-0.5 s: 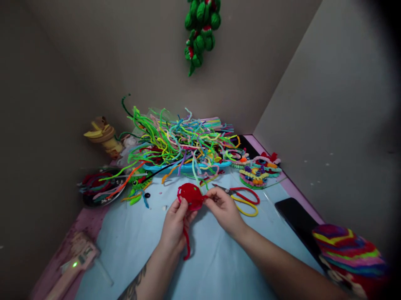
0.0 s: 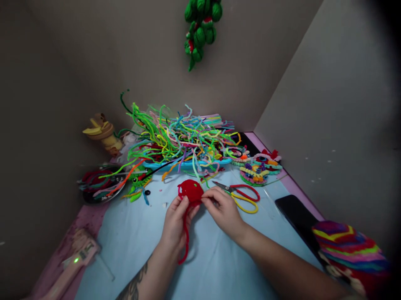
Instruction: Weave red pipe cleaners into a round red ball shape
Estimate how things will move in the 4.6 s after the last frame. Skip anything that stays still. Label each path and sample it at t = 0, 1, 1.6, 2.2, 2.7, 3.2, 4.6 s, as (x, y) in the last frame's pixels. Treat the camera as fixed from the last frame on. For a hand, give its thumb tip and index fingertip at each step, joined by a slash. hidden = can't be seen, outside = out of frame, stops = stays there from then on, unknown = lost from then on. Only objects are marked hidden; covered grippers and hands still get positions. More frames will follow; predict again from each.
red woven pipe cleaner ball: (190, 193) (188, 193) (189, 190) (188, 192) (199, 198) (210, 210) (196, 196)
left hand: (189, 197)/(190, 194) (194, 201)/(192, 194) (195, 201)/(194, 201) (192, 199)/(194, 200) (202, 206)/(202, 210) (211, 218)/(209, 226) (199, 203)/(200, 195)
right hand: (204, 199)/(201, 201) (204, 197)/(205, 198) (200, 205)/(198, 208) (201, 205)/(202, 206) (203, 203)/(199, 188) (218, 185)/(210, 187) (203, 201)/(200, 185)

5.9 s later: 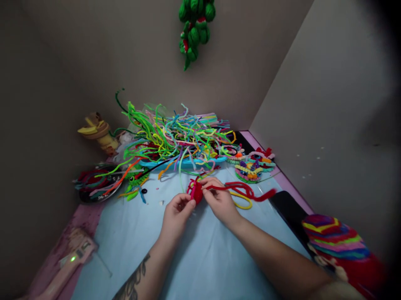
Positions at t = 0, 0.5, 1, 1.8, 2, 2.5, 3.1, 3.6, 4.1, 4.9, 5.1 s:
red woven pipe cleaner ball: (195, 193) (197, 193) (190, 191) (192, 191) (192, 191) (196, 193) (185, 192) (188, 192) (187, 187) (193, 197) (194, 198)
left hand: (196, 200)/(192, 201) (201, 206)/(196, 199) (192, 199)/(192, 194) (187, 195)/(187, 193) (188, 194)/(189, 190) (190, 194)/(198, 197) (184, 191)/(187, 190) (186, 191)/(187, 187) (189, 194)/(187, 187) (198, 208)/(193, 189) (196, 207)/(191, 186)
right hand: (205, 189)/(202, 191) (206, 186)/(203, 188) (203, 189)/(200, 190) (198, 197)/(198, 183) (195, 199)/(197, 176) (200, 192)/(196, 176) (197, 207)/(185, 209) (203, 187)/(202, 189) (195, 193)/(197, 195) (198, 198)/(204, 202) (199, 196)/(206, 202)

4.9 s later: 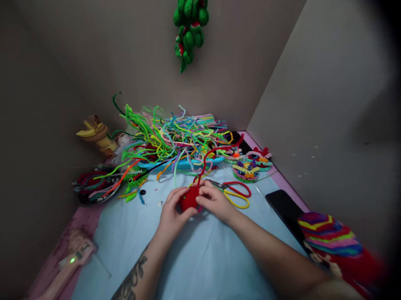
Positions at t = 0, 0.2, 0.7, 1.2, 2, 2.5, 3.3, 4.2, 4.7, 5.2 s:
red woven pipe cleaner ball: (190, 198) (192, 199) (189, 200) (187, 196) (190, 203) (197, 198) (195, 203) (194, 203) (200, 196) (200, 195)
left hand: (196, 209)/(190, 190) (194, 207)/(189, 187) (194, 206)/(189, 190) (193, 206)/(185, 189) (188, 201)/(186, 192) (186, 206)/(187, 199) (187, 200)/(189, 202) (187, 199)/(189, 203) (176, 199)/(176, 196) (167, 196)/(170, 189)
right hand: (195, 198)/(201, 203) (197, 197)/(203, 202) (198, 193)/(197, 200) (195, 197)/(201, 184) (196, 199)/(197, 194) (199, 195)/(200, 193) (197, 199)/(200, 194) (194, 201)/(198, 188) (204, 191)/(208, 180) (201, 191)/(207, 183)

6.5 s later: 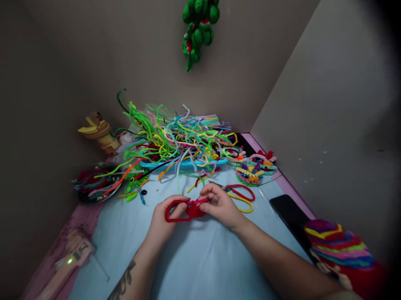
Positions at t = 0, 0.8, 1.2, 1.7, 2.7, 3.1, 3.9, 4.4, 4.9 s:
red woven pipe cleaner ball: (196, 209) (197, 215) (198, 214) (198, 212) (200, 224) (193, 209) (195, 208) (194, 206) (197, 208)
left hand: (186, 204)/(188, 202) (193, 207)/(186, 203) (192, 205)/(187, 205) (191, 208)/(188, 203) (195, 205)/(195, 207) (189, 202)/(191, 197) (196, 213)/(196, 196) (196, 214)/(197, 202) (197, 211)/(195, 206)
right hand: (199, 206)/(202, 196) (201, 200)/(202, 199) (201, 202)/(200, 205) (206, 196)/(208, 199) (224, 175)/(226, 177) (200, 209)/(198, 207) (195, 221)/(191, 210) (198, 212)/(193, 210) (201, 200)/(204, 180)

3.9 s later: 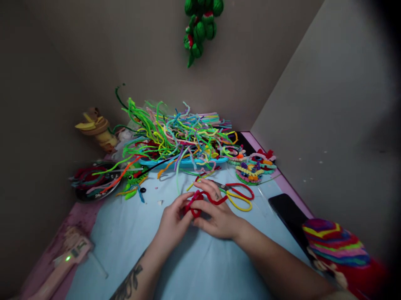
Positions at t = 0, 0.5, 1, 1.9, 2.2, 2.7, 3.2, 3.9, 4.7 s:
red woven pipe cleaner ball: (195, 206) (194, 203) (196, 206) (200, 210) (201, 211) (200, 212) (199, 209) (195, 210) (199, 216)
left hand: (196, 211)/(196, 194) (196, 211)/(196, 200) (197, 209)/(194, 204) (196, 209)/(194, 203) (197, 211)/(197, 203) (195, 206)/(193, 205) (195, 205)/(189, 210) (192, 206)/(186, 201) (199, 218)/(198, 210)
right hand: (195, 219)/(190, 208) (198, 210)/(193, 208) (201, 198)/(204, 178) (199, 201)/(207, 197) (197, 203)/(204, 194) (202, 199)/(201, 194) (212, 183)/(209, 187) (200, 206)/(198, 193) (196, 211)/(197, 201)

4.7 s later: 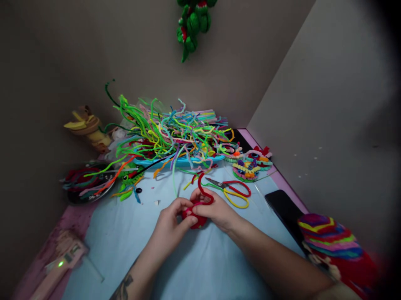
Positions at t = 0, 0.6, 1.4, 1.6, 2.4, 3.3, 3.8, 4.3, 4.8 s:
red woven pipe cleaner ball: (195, 216) (188, 214) (192, 213) (191, 210) (190, 211) (197, 212) (198, 206) (194, 207) (198, 203)
left hand: (196, 217)/(194, 210) (193, 215)/(190, 210) (190, 209)/(186, 208) (189, 206)/(185, 206) (185, 203)/(178, 201) (191, 213)/(198, 209) (185, 199)/(187, 203) (188, 204)/(188, 210) (184, 198)/(182, 201)
right hand: (193, 211)/(193, 201) (191, 204)/(195, 210) (197, 201)/(194, 201) (198, 196)/(196, 197) (195, 205)/(191, 194) (192, 204)/(194, 207) (200, 192)/(201, 195) (197, 198)/(200, 201) (200, 192)/(204, 197)

